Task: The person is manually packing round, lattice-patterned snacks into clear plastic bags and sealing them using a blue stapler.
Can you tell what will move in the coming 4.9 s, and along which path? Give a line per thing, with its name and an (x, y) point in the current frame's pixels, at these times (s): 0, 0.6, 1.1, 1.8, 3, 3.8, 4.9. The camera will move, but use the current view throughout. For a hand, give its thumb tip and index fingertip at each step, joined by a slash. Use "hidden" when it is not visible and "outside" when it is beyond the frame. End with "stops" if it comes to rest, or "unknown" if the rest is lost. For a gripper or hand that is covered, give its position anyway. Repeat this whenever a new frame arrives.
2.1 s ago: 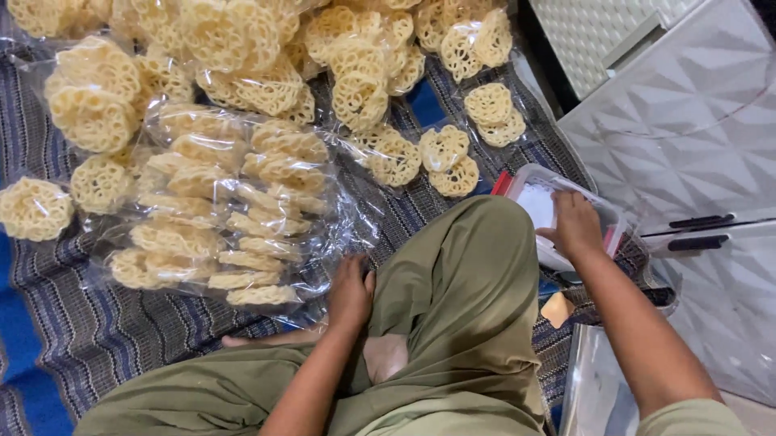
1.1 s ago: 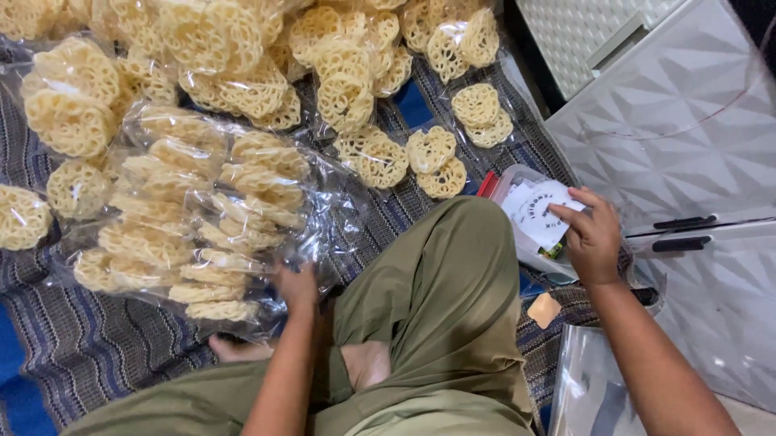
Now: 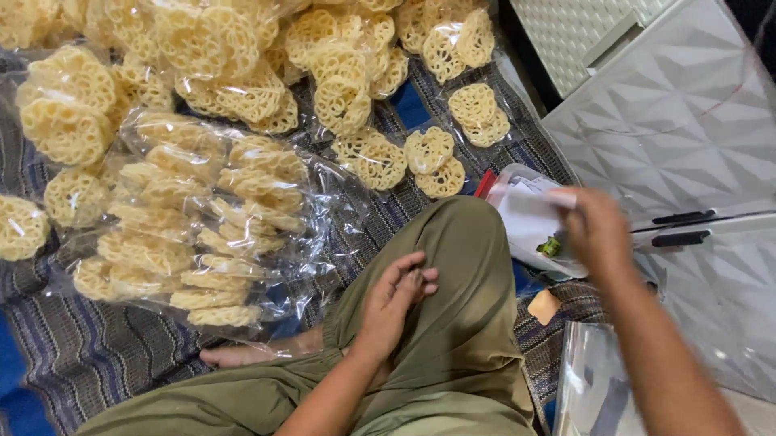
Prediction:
large clear bag of cracker packets: (204, 224) (204, 224) (204, 224) (204, 224) (190, 224) (188, 218) (180, 290)
white printed paper label: (536, 206) (527, 224) (541, 221) (393, 298) (336, 240) (307, 232) (292, 296)
left hand: (411, 276)/(420, 256) (430, 303)/(439, 290) (428, 301)/(436, 289) (354, 302)/(358, 288) (288, 245)/(291, 248) (303, 250)/(290, 247) outside
right hand: (564, 211)/(558, 199) (515, 203)/(504, 193) (551, 207)/(551, 205) (436, 312)/(428, 306) (345, 242)/(350, 233) (301, 244)/(321, 246) (398, 121)/(422, 109)

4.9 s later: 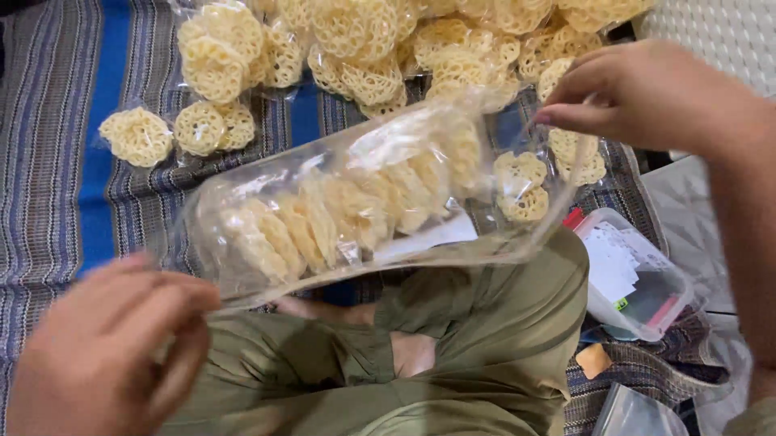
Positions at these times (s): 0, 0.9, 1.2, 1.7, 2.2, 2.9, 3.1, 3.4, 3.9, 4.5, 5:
large clear bag of cracker packets: (358, 200) (334, 203) (332, 204) (331, 205) (340, 206) (335, 207) (337, 212) (337, 209) (341, 207) (345, 171) (326, 159)
white printed paper label: (424, 240) hidden hidden hidden hidden hidden hidden (349, 268) (371, 259) (373, 210) hidden
left hand: (195, 321)/(200, 309) (149, 260)/(163, 253) (150, 279)/(161, 274) (156, 282)/(158, 280) (155, 281)/(159, 281) (147, 280)/(147, 277) (144, 284)/(146, 281) (149, 280)/(149, 277) (151, 282)/(151, 280) (205, 179)/(207, 151) (284, 289)/(293, 281)
right hand: (547, 119)/(568, 116) (401, 236)/(413, 227) (385, 237)/(385, 236) (377, 254)/(381, 241) (401, 242)/(406, 234) (403, 239)/(421, 245) (408, 244)/(429, 260) (415, 236)/(416, 258) (423, 228)/(388, 256) (469, 57)/(470, 67) (474, 175)/(461, 172)

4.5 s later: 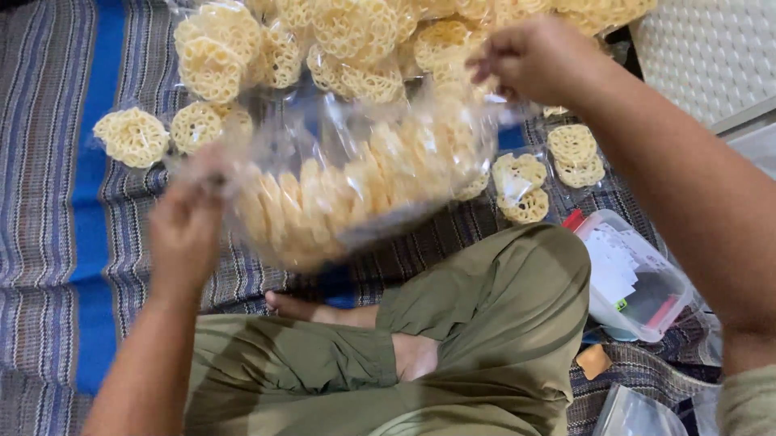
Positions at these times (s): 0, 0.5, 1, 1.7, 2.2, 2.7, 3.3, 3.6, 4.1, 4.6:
large clear bag of cracker packets: (358, 182) (336, 167) (336, 178) (338, 187) (334, 196) (333, 190) (340, 181) (332, 185) (326, 178) (329, 175)
left hand: (217, 188)/(220, 159) (290, 296)/(299, 289) (340, 320)/(304, 309) (330, 339)/(319, 335) (366, 324)/(354, 300) (364, 247)/(362, 210) (396, 225)/(396, 190) (410, 225)/(413, 194) (418, 203)/(419, 174) (432, 202)/(433, 171)
right hand: (485, 70)/(486, 79) (484, 185)/(471, 182) (462, 278)/(466, 271) (359, 324)/(340, 312) (361, 317)/(349, 310) (365, 275)/(370, 266) (424, 278)/(430, 272) (421, 241)/(420, 233) (446, 196)/(458, 197) (439, 192)/(423, 180)

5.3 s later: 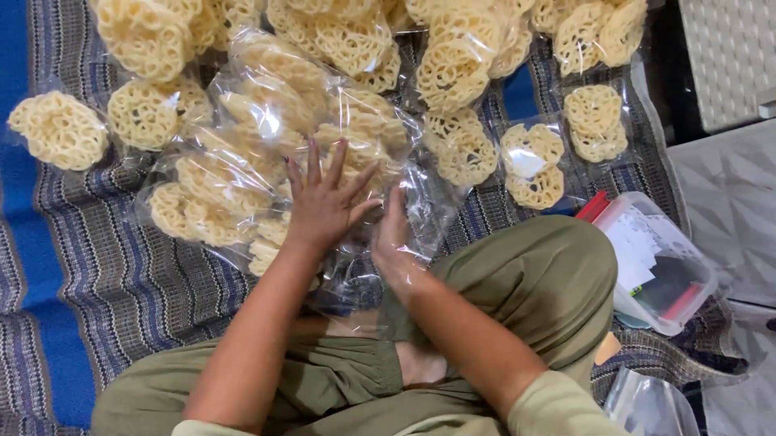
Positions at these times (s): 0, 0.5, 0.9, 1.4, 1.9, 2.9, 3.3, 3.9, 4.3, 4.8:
large clear bag of cracker packets: (285, 163) (277, 161) (281, 158) (279, 150) (284, 167) (280, 156) (278, 162) (278, 154) (271, 150) (274, 157)
left hand: (379, 203)/(375, 169) (382, 198)/(381, 167) (386, 199)/(381, 166) (388, 201)/(384, 169) (411, 194)/(407, 155) (406, 184)/(401, 147) (405, 185)/(399, 146) (398, 194)/(399, 157) (387, 205)/(395, 167) (390, 209)/(399, 171)
right hand: (395, 185)/(396, 184) (398, 205)/(380, 210) (381, 206)/(351, 202) (420, 200)/(404, 196) (427, 160)/(413, 147) (382, 232)/(382, 229) (359, 300)/(355, 266) (321, 269)/(321, 249) (318, 267)/(332, 268) (485, 237)/(493, 230)

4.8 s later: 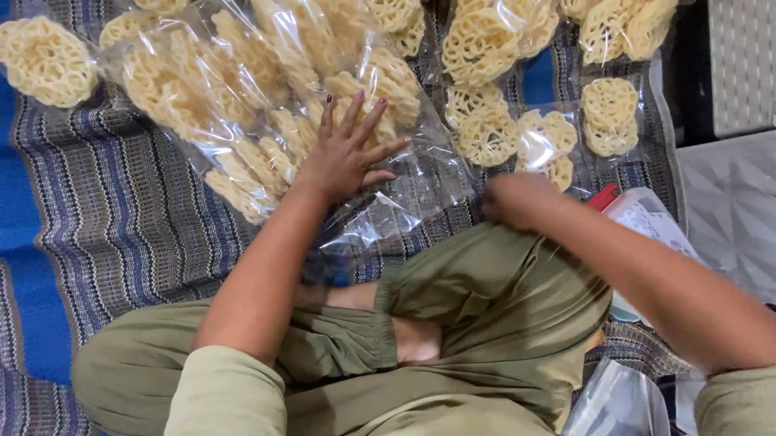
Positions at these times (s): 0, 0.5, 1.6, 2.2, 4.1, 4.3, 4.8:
large clear bag of cracker packets: (276, 109) (269, 105) (298, 100) (305, 112) (328, 123) (334, 138) (321, 114)
left hand: (397, 176)/(410, 137) (395, 175)/(406, 136) (230, 172)/(180, 162) (284, 233)/(280, 236) (284, 198)/(260, 148) (294, 187)/(277, 145) (350, 190)/(335, 145)
right hand: (486, 213)/(493, 207) (466, 161)/(467, 153) (477, 155)/(480, 133) (482, 146)/(463, 119) (302, 247)/(284, 240) (330, 277)/(298, 271) (325, 254)/(309, 248)

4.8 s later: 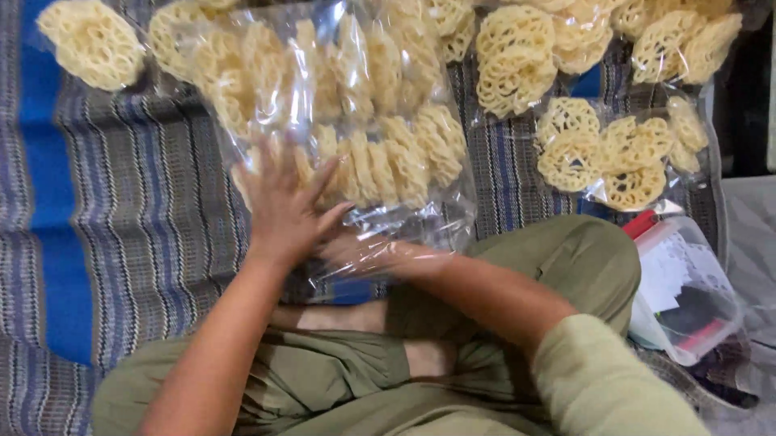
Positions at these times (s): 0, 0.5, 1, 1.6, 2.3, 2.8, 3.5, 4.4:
large clear bag of cracker packets: (337, 127) (332, 125) (335, 119) (329, 128) (321, 119) (331, 131) (329, 130) (314, 104)
left hand: (355, 206)/(344, 161) (401, 202)/(407, 157) (402, 195)/(409, 152) (444, 182)/(451, 142) (441, 178)/(451, 140) (443, 178)/(450, 140) (444, 181)/(452, 141) (423, 197)/(442, 155)
right hand: (329, 263)/(314, 256) (368, 235)/(366, 222) (412, 216)/(403, 202) (406, 197)/(402, 174) (423, 215)/(412, 197) (405, 285)/(399, 256) (406, 288)/(401, 284) (411, 4)/(391, 28)

